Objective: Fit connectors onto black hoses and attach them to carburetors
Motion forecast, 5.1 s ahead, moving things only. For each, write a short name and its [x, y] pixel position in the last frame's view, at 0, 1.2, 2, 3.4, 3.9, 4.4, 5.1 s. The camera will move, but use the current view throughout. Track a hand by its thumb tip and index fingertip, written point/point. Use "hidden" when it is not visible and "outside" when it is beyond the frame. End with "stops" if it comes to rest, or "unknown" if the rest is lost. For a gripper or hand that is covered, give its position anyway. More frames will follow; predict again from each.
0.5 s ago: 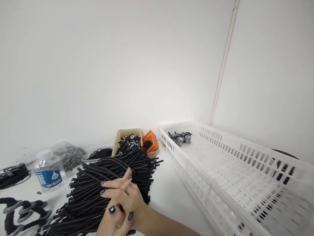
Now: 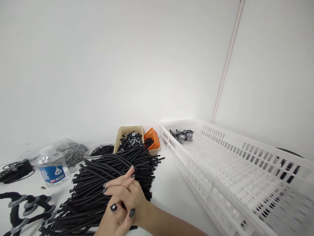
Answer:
short black hose with grey grommet: outside outside outside outside outside outside [118, 175]
left hand: [129, 205]/[129, 181] [131, 208]/[133, 182] [131, 209]/[138, 189] outside outside outside [118, 171]/[116, 178]
right hand: [108, 207]/[103, 194] [114, 203]/[103, 197] [115, 202]/[102, 197] [130, 177]/[123, 170] [128, 180]/[119, 176] [127, 181]/[117, 179] [126, 178]/[120, 172]

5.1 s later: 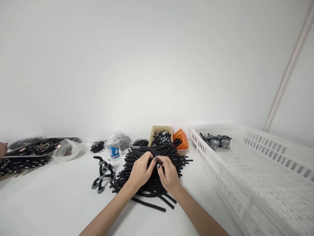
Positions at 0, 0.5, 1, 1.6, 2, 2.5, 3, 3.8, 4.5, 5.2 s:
short black hose with grey grommet: [154, 161] [148, 167] [148, 168] [148, 167] [149, 166] [149, 166] [151, 166] [152, 161] [155, 166] [153, 168]
left hand: [153, 158]/[152, 164] [148, 165]/[148, 167] [146, 164]/[148, 170] [144, 161]/[146, 167] [140, 160]/[141, 165] [148, 167]/[150, 164] [148, 167]/[151, 166] [148, 166]/[149, 166] [93, 169]/[93, 170] [103, 156]/[105, 160]
right hand: [159, 165]/[155, 159] [154, 169]/[149, 166] [155, 166]/[151, 170] [159, 164]/[155, 168] [167, 156]/[165, 155] [160, 161]/[155, 161] [156, 166]/[153, 162] [163, 165]/[161, 163] [162, 164]/[159, 161] [160, 166]/[156, 163]

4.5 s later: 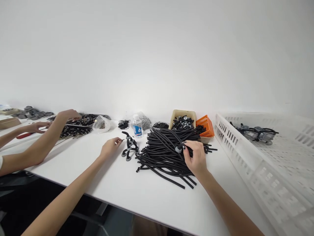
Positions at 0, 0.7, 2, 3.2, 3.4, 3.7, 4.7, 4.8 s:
left hand: [121, 141]/[121, 142] [130, 131]/[132, 135] [158, 117]/[155, 118] [173, 143]/[178, 141] [174, 143]/[179, 141] [174, 144]/[179, 141] [179, 143]/[180, 141] [179, 143]/[179, 142]
right hand: [186, 147]/[184, 143] [183, 148]/[180, 145] [180, 149]/[177, 147] [179, 145]/[180, 143] [180, 145]/[181, 143] stops

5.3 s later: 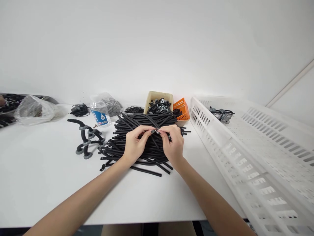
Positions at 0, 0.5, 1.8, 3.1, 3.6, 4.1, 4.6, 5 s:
right hand: [162, 130]/[158, 133] [162, 129]/[159, 133] [162, 128]/[160, 125] [162, 129]/[159, 125] [162, 127]/[160, 125] [160, 129]/[158, 126] stops

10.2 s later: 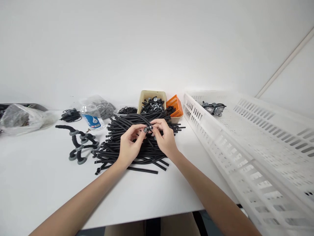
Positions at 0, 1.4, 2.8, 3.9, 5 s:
right hand: [152, 127]/[151, 124] [147, 133]/[144, 128] [151, 130]/[145, 128] [150, 131]/[145, 130] [149, 131]/[145, 130]

